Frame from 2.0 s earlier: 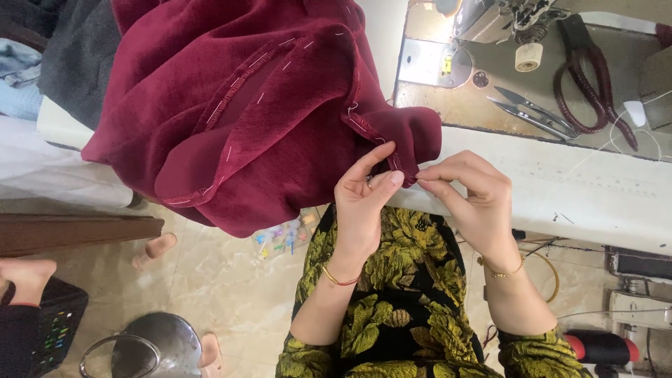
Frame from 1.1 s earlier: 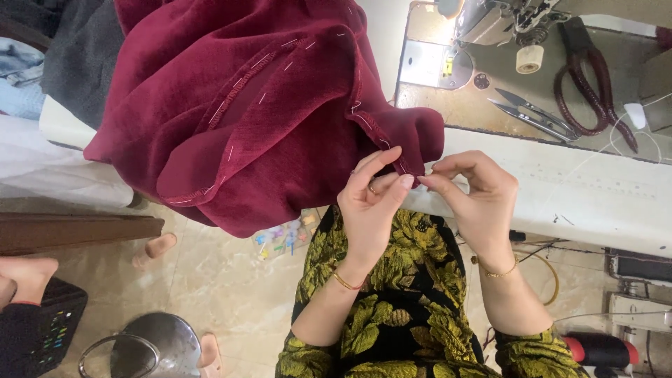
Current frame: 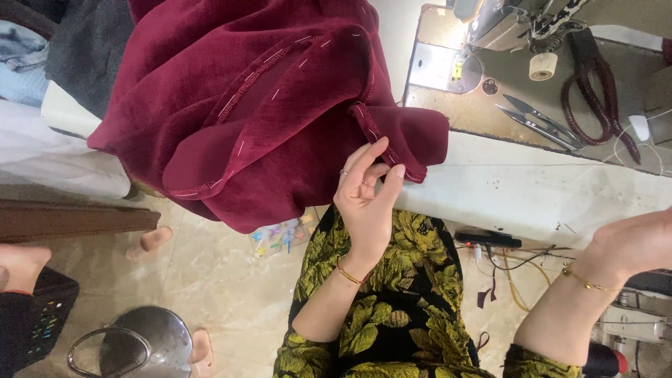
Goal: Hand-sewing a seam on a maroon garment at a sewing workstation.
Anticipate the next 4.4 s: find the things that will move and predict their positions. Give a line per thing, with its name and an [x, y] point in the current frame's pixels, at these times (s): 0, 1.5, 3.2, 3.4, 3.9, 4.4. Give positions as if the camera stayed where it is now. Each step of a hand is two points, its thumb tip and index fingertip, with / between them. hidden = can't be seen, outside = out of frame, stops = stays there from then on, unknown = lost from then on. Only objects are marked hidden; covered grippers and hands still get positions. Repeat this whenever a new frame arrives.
sewing needle with thread: hidden [421, 185] hidden [524, 177] [436, 183] [420, 176]
left hand: [401, 170]/[385, 142] [412, 182]/[397, 148] [410, 173]/[409, 174] [424, 177]/[420, 148] [416, 173]/[392, 141] [406, 171]/[397, 149]
right hand: outside [426, 186]/[427, 180] [665, 184]/[643, 181] [541, 170]/[549, 168] [441, 186]/[444, 179] [426, 179]/[424, 171]

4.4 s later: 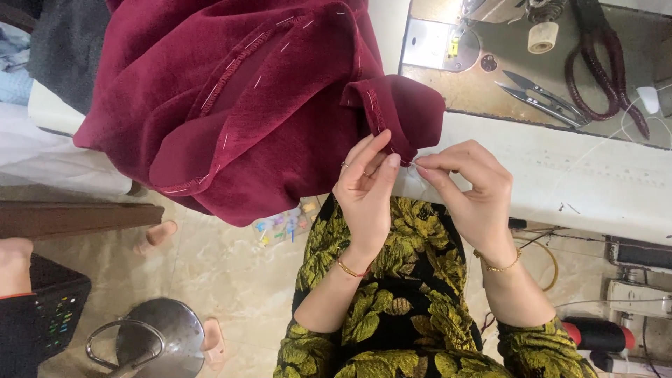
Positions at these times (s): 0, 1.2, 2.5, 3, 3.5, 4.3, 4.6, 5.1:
sewing needle with thread: [412, 162] [409, 155] [416, 166] [547, 152] [489, 156] [408, 161] stops
left hand: [398, 158]/[387, 134] [400, 160]/[385, 135] [408, 166]/[403, 144] [390, 158]/[383, 136] [389, 155]/[380, 131] [399, 161]/[386, 128] [399, 160]/[386, 129] [404, 169]/[396, 137]
right hand: [418, 164]/[416, 157] [417, 158]/[410, 150] [424, 165]/[426, 156] [576, 146]/[568, 145] unknown

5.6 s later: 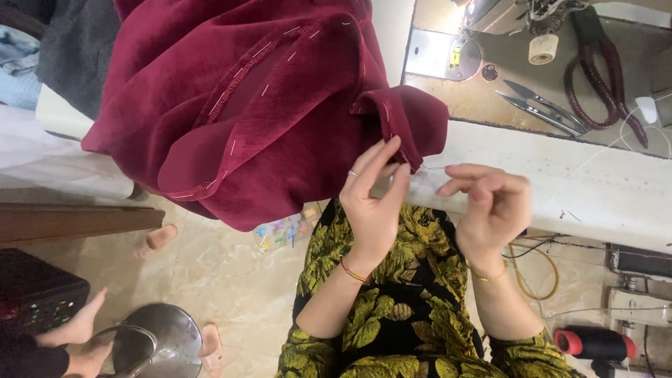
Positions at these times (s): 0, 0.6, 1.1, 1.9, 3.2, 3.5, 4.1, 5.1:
sewing needle with thread: [467, 180] [514, 177] [480, 174] [429, 168] [413, 165] [413, 165] [418, 172] hidden
left hand: [406, 169]/[399, 143] [400, 164]/[389, 136] [394, 160]/[385, 133] [407, 163]/[392, 130] [402, 167]/[380, 129] [403, 168]/[382, 129] [412, 173]/[395, 134] [402, 168]/[387, 135]
right hand: [474, 180]/[464, 179] [530, 164]/[529, 173] outside/[667, 167] [439, 173]/[433, 166] [425, 171]/[417, 160] [424, 168]/[416, 160] [422, 174]/[426, 163] [665, 155]/[644, 146]

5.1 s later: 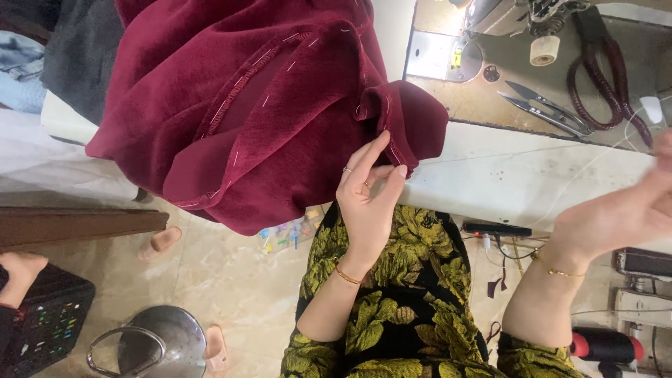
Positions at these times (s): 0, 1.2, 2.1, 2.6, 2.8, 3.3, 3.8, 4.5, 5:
maroon velvet garment: [261, 110] [266, 106] [263, 109] [262, 110] [261, 110] [258, 112] [242, 109] [231, 118] [211, 127]
left hand: [402, 170]/[386, 137] [404, 171]/[384, 131] [414, 177]/[404, 141] [396, 165]/[378, 135] [395, 163]/[377, 133] [363, 193]/[347, 177] [172, 156]/[144, 134] [162, 26]/[141, 7] [299, 178]/[289, 169]
right hand: [668, 155]/[646, 147] [423, 184]/[417, 173] [429, 172]/[423, 167] [617, 195]/[617, 178] unknown

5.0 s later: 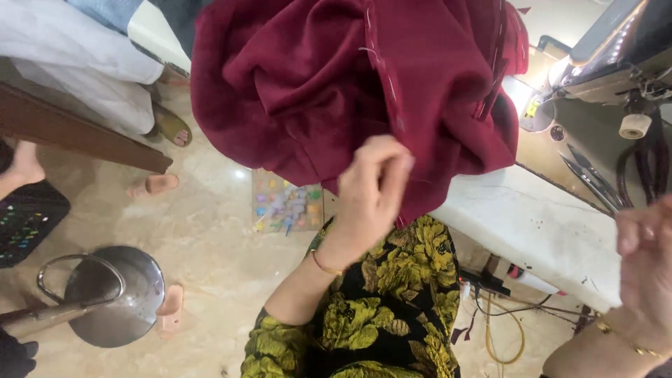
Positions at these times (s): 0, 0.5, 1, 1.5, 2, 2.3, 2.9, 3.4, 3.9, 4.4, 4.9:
maroon velvet garment: [357, 92] [371, 122] [362, 156] [363, 167] [364, 164] [368, 163] [370, 162] [370, 162] [371, 169] stops
sewing needle with thread: hidden [602, 210] [484, 246] [402, 250] [399, 251] [401, 255] [404, 258] [407, 258] [414, 259] [467, 280] [621, 281]
left hand: [412, 167]/[402, 156] [391, 213]/[393, 171] [392, 243]/[385, 210] [391, 247]/[388, 223] [389, 247]/[383, 221] [392, 248]/[383, 223] [395, 251]/[389, 226] [398, 254]/[391, 227] [408, 264]/[403, 244] [408, 261]/[408, 244] [399, 255]/[393, 232]
right hand: outside/[653, 228] [615, 210]/[617, 204] [486, 250]/[490, 245] [408, 256]/[407, 250] [407, 256]/[403, 250] [410, 259]/[406, 253] [417, 264]/[411, 258] [419, 262]/[413, 259] [423, 261]/[426, 253] [487, 274]/[475, 282] [633, 323]/[639, 316]

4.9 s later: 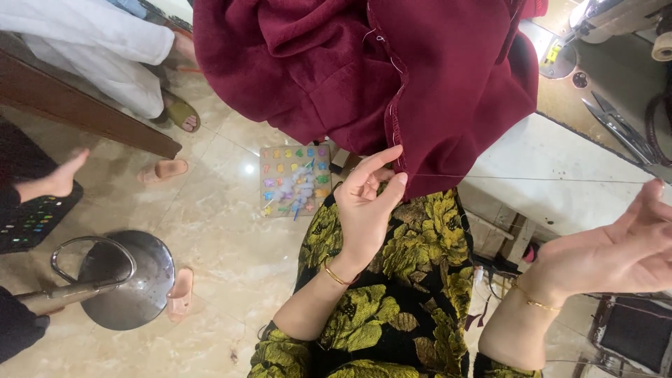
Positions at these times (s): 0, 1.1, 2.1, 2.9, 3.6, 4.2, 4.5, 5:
sewing needle with thread: [653, 182] [418, 192] [461, 212] [589, 224] [423, 198] [424, 199] [441, 195] [657, 195]
left hand: [404, 177]/[397, 151] [412, 189]/[404, 153] [409, 191]/[406, 158] [396, 186]/[403, 182] [407, 189]/[402, 160] [401, 182]/[400, 157] [408, 197]/[403, 155] [395, 179]/[390, 155]
right hand: [668, 225]/outside [422, 201]/[420, 193] [479, 207]/[468, 205] [611, 222]/[622, 222] [429, 200]/[432, 196] [426, 202]/[429, 197] [451, 192]/[450, 188] [657, 193]/[664, 192]

